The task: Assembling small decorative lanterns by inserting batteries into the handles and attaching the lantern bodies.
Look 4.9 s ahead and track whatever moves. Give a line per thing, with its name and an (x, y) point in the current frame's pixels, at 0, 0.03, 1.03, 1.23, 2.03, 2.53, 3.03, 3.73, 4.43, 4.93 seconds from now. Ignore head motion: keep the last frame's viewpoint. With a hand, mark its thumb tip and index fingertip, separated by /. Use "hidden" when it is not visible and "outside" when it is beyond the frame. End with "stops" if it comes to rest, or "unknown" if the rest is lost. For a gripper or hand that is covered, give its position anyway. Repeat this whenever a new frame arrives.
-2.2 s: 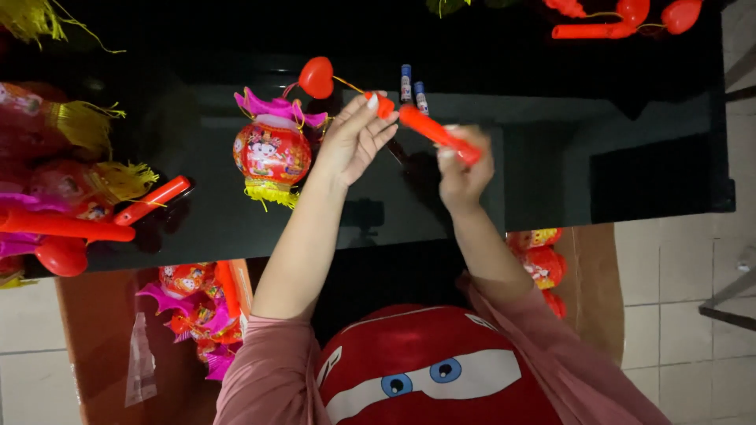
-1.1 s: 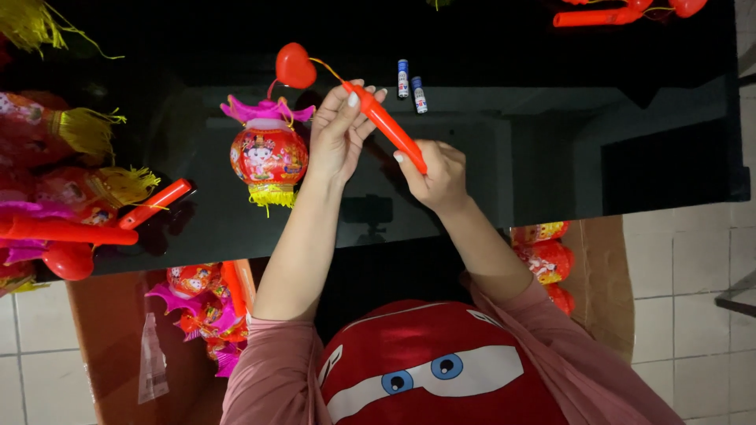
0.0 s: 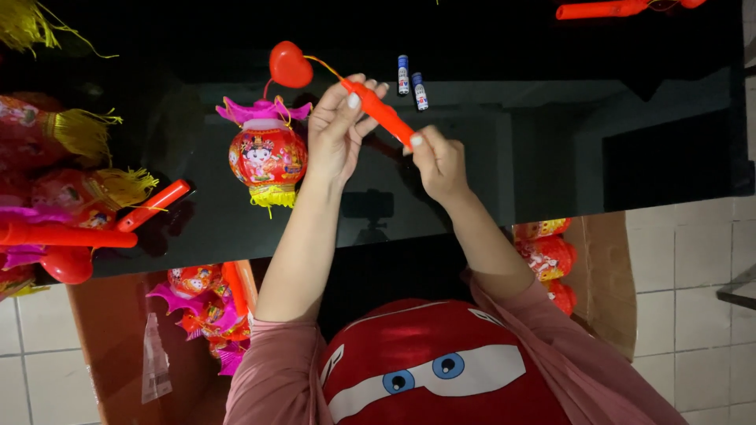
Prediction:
red lantern with pink roof: (268, 153) (268, 153) (268, 153) (268, 153) (269, 149) (255, 146) (290, 135) (359, 150) (372, 146) (389, 186)
red plastic handle tube: (395, 125) (396, 126) (392, 126) (405, 130) (409, 135) (411, 130) (443, 148) (422, 168) (423, 162) (440, 159)
left hand: (357, 99)/(362, 78) (358, 100)/(364, 80) (361, 100)/(365, 79) (367, 101)/(370, 80) (386, 112)/(387, 88) (383, 174)/(372, 137) (329, 176)/(253, 118) (336, 168)/(337, 140) (397, 180)/(359, 116) (392, 222)/(374, 161)
right hand: (413, 137)/(412, 152) (417, 134)/(411, 161) (405, 139)/(407, 165) (398, 143)/(413, 122) (388, 154)/(412, 114) (416, 144)/(410, 126) (452, 144)/(432, 128) (437, 166)/(421, 125) (433, 161)/(424, 142) (427, 220)/(435, 201)

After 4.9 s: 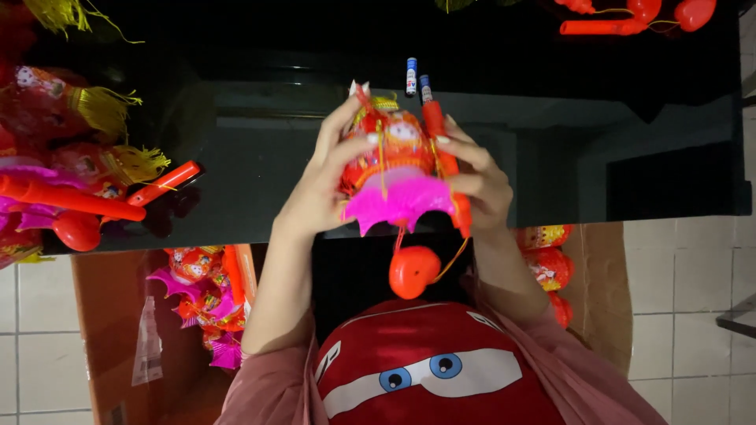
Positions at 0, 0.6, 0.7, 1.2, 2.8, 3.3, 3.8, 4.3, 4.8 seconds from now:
red lantern with pink roof: (392, 165) (396, 186) (379, 164) (291, 216) (204, 301) stops
red plastic handle tube: (443, 148) (465, 171) (444, 146) (336, 202) (223, 275) stops
left hand: (393, 201)/(379, 137) (390, 231)/(362, 141) (386, 214)/(357, 151) (287, 229)/(274, 200) unknown
right hand: (427, 204)/(436, 186) (452, 186)/(445, 153) (433, 161)/(431, 148) (329, 183)/(315, 171) (296, 168)/(285, 155) (329, 158)/(319, 146) (361, 136)/(379, 63) (391, 159)/(422, 30) (397, 100)/(400, 46)

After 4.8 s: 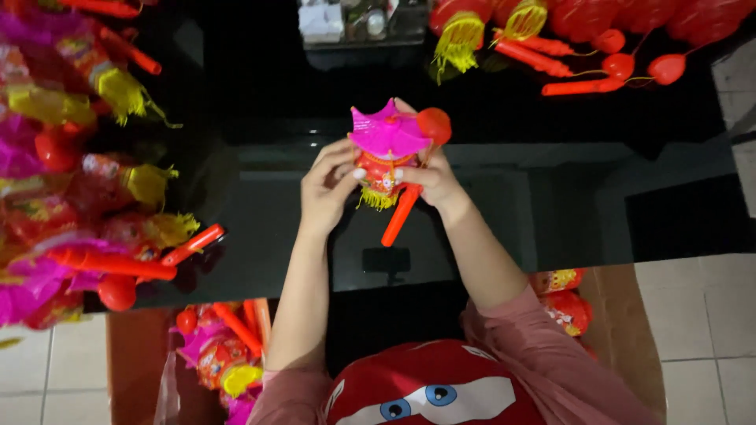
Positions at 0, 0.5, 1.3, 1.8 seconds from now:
red lantern with pink roof and handle: (386, 153) (399, 152) (402, 151) (384, 155)
left hand: (365, 173)/(358, 152) (341, 176)/(348, 164) (361, 176)/(351, 142) (387, 198)/(357, 144)
right hand: (390, 167)/(390, 124) (405, 169)/(408, 122) (406, 187)/(407, 155) (407, 168)/(416, 167)

